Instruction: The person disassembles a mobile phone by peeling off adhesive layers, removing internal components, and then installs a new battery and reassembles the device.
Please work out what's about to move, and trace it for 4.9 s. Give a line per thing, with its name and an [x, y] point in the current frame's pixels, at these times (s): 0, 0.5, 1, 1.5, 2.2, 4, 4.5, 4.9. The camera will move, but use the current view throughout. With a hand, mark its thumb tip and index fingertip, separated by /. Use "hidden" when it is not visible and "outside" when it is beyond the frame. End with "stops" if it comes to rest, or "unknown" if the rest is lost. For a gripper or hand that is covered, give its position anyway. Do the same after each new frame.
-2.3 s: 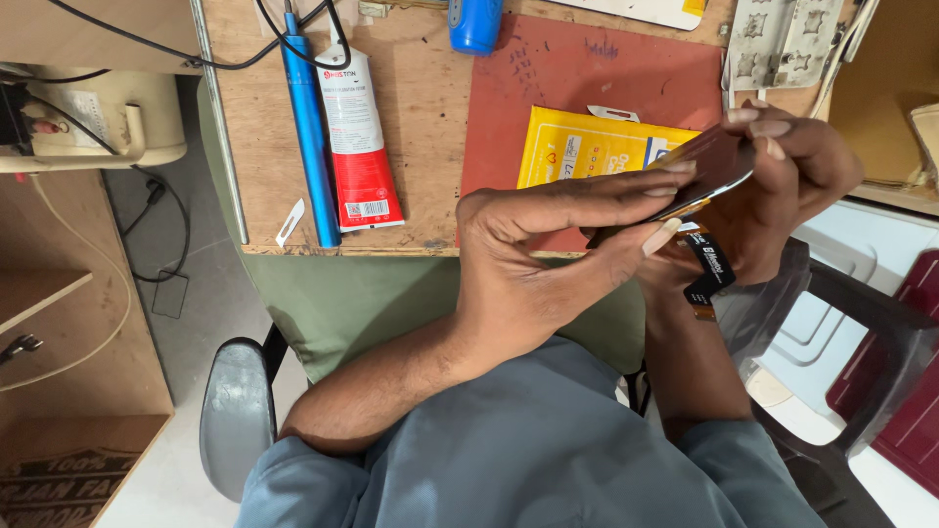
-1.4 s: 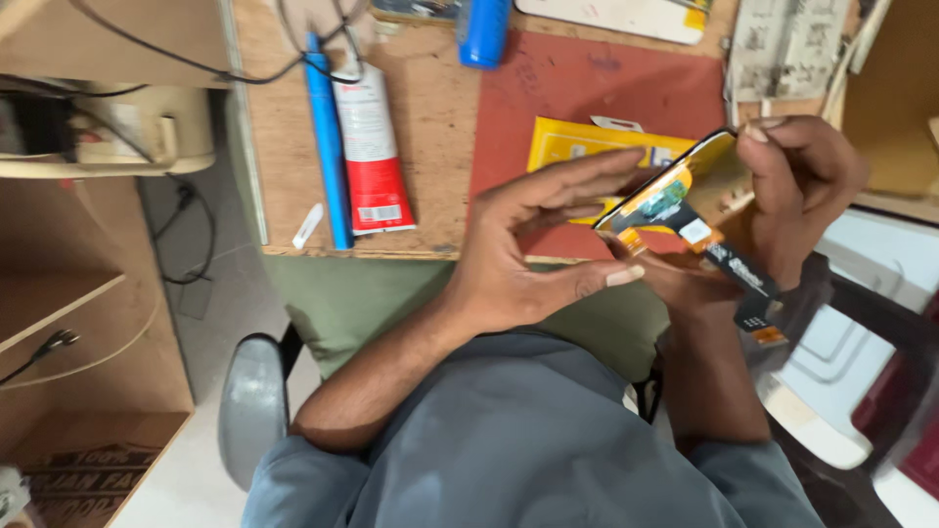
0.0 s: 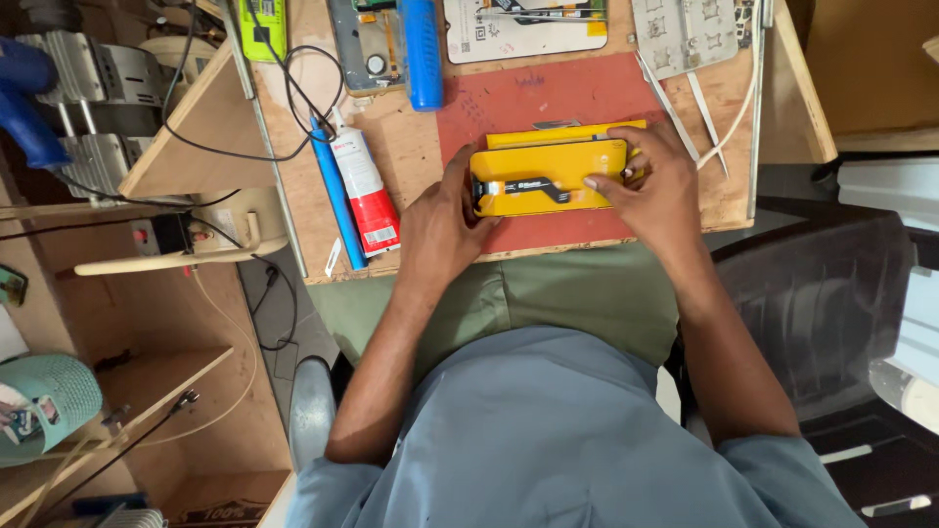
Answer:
replacement phone screen with yellow backing and flex cable: [550, 177] [561, 168] [552, 182] [549, 201] stops
small scalpel blade: [558, 125] [558, 125] [550, 130] [564, 98] [593, 78] stops
left hand: [503, 221]/[472, 141] [515, 221]/[495, 126] [502, 231]/[490, 140] [482, 235]/[450, 198] [407, 228]/[401, 222] [469, 273]/[454, 257] [457, 268]/[451, 243] [429, 218]/[415, 169]
right hand: [595, 179]/[613, 133] [615, 169]/[634, 121] [561, 130]/[560, 119] [571, 107]/[574, 102] [547, 194]/[544, 185] unknown

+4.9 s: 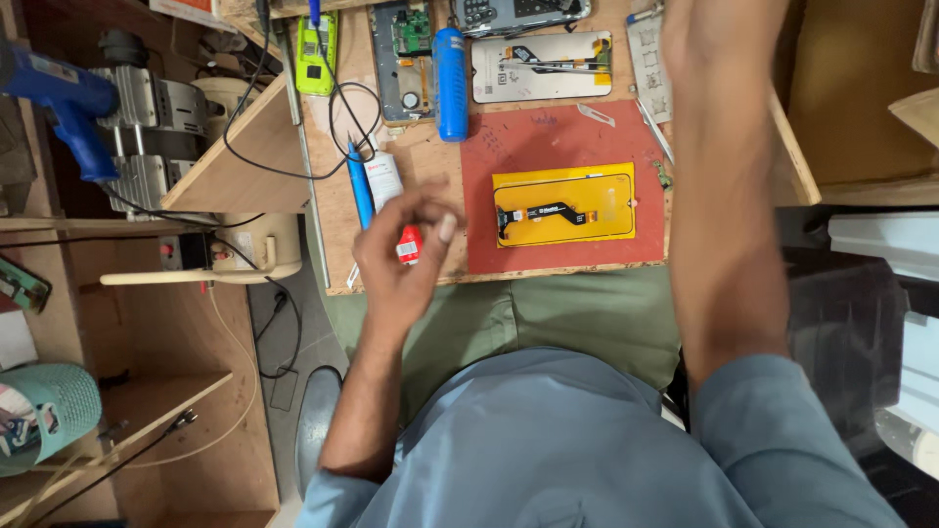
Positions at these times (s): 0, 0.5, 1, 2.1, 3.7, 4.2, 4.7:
white pouch with yellow logo containing a phone: hidden [483, 156] [507, 203] [507, 217] [559, 162] [578, 150] [570, 161]
left hand: [449, 221]/[439, 179] [400, 129]/[491, 81] [442, 196]/[515, 152] [476, 207]/[469, 171] unknown

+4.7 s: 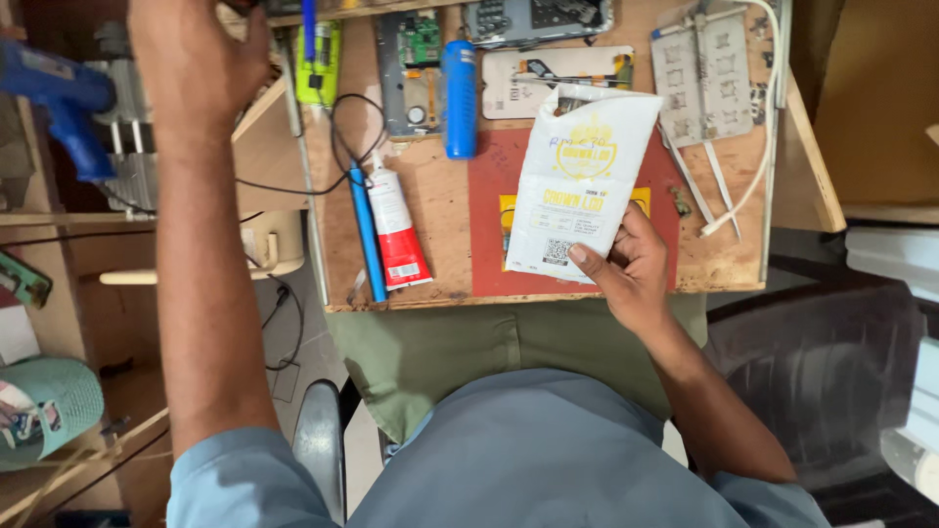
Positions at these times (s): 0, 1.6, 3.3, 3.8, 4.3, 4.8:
white pouch with yellow logo containing a phone: [581, 182] [574, 59] hidden hidden hidden hidden
orange and white Mercury sleeve: hidden hidden hidden hidden [482, 152] [496, 237]
open phone chassis with battery and green circuit board: hidden hidden hidden hidden [528, 108] [555, 222]
left hand: [243, 20]/outside [349, 267]/[349, 238] unknown
right hand: [573, 246]/[584, 206] [597, 101]/[648, 4] outside unknown

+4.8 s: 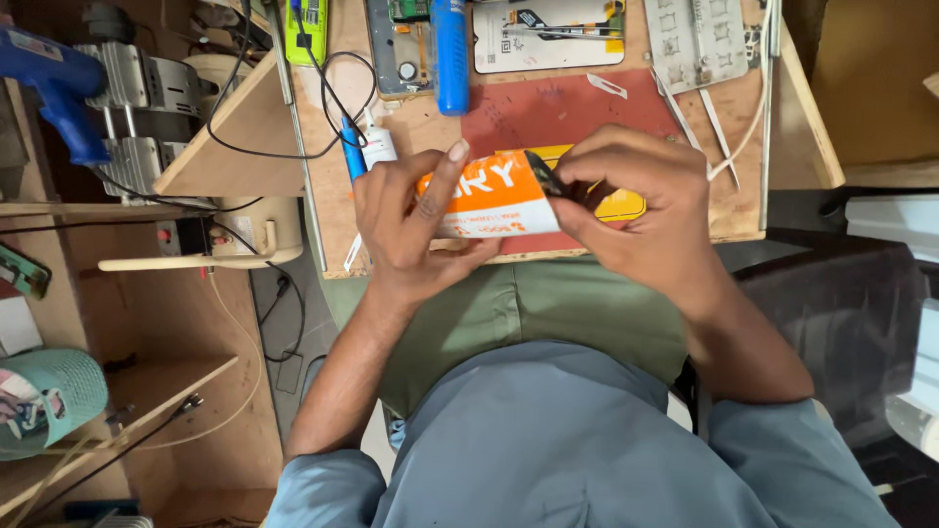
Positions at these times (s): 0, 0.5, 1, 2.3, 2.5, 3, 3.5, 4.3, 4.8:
replacement phone screen with yellow backing and flex cable: [613, 199] [613, 199] [613, 199] [560, 196] [624, 206] [831, 167] [745, 159] [569, 94] [597, 128]
orange and white Mercury sleeve: [491, 195] [515, 171] [598, 70] [557, 100] [557, 100] [557, 100] [557, 100] [502, 122] [536, 145]
open phone chassis with battery and green circuit board: [550, 176] [610, 126] [802, 81] [421, 154] [430, 152] [535, 167] [541, 180] stops
left hand: [496, 229]/[457, 151] [509, 224]/[472, 118] [574, 135]/[578, 18] [435, 183]/[421, 156] [448, 180]/[427, 155] [558, 185]/[544, 173] [515, 247]/[517, 245] [483, 159]/[460, 113] [453, 151]/[439, 129]
right hand: [552, 203]/[560, 179] [639, 131]/[688, 57] [920, 81]/[901, 88] [596, 219]/[599, 165] [664, 220]/[663, 178] [848, 213]/[824, 180] [761, 182]/[724, 158] [588, 136]/[578, 64] unknown

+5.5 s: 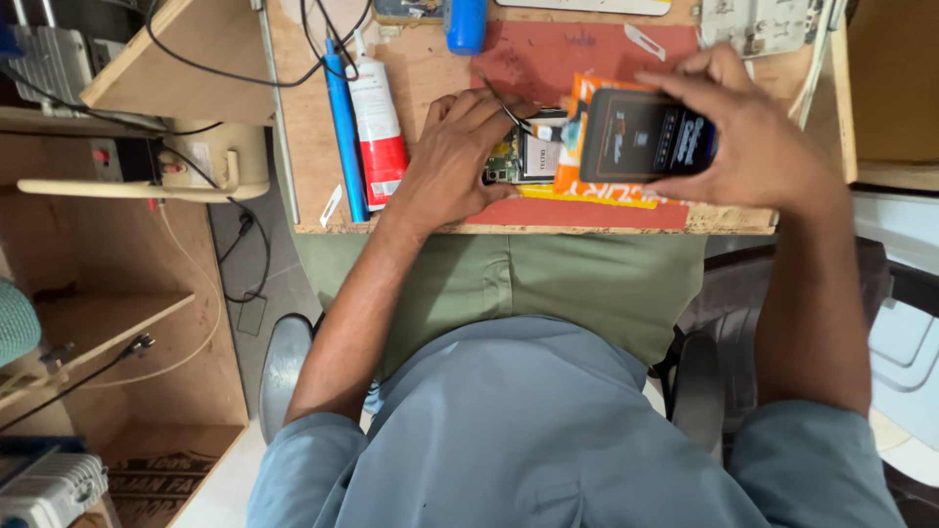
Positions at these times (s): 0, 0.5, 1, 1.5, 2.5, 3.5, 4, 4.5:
replacement phone screen with yellow backing and flex cable: [660, 139] [663, 146] [679, 142] stops
orange and white Mercury sleeve: [609, 147] [607, 152] [625, 187] stops
open phone chassis with battery and green circuit board: [540, 150] [536, 146] [514, 157] [512, 141] [508, 144] [511, 144] [512, 142] [524, 138]
left hand: [516, 199]/[532, 105] [492, 126]/[486, 131] [488, 118]/[491, 122] [482, 203]/[476, 152] [486, 212]/[476, 154] [488, 211]/[477, 154] [487, 211]/[477, 154] [489, 208]/[490, 157]
right hand: [659, 195]/[645, 79] [656, 200]/[658, 88] [504, 145]/[499, 119] [517, 128]/[506, 113] [519, 144]/[507, 122] [525, 156]/[503, 125] [514, 143]/[516, 128] [533, 151]/[519, 125]

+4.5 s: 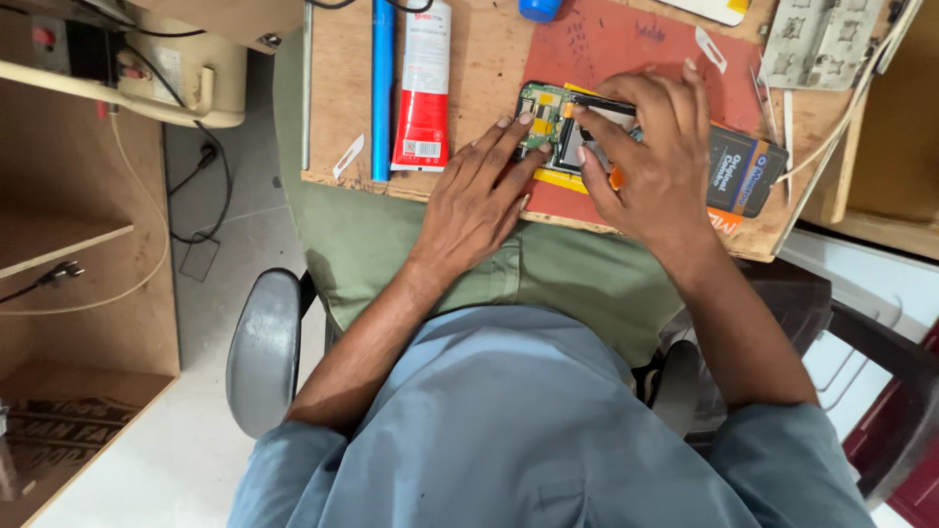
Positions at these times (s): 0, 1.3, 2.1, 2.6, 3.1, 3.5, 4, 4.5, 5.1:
open phone chassis with battery and green circuit board: [580, 135] [572, 140] [582, 142] [591, 154] [592, 162] stops
left hand: [524, 200]/[542, 147] [512, 203]/[542, 161] [524, 202]/[535, 138] [538, 196]/[554, 114] [552, 205]/[563, 138] [551, 215]/[559, 140] [553, 208]/[557, 139] [563, 222]/[586, 193] [557, 210]/[579, 197]
right hand: [591, 151]/[585, 121] [568, 160]/[563, 149] [587, 171]/[564, 143] [569, 221]/[557, 202] [579, 202]/[564, 209] [574, 208]/[560, 211] [585, 203]/[562, 219] [593, 204]/[565, 211] [583, 212]/[560, 215]

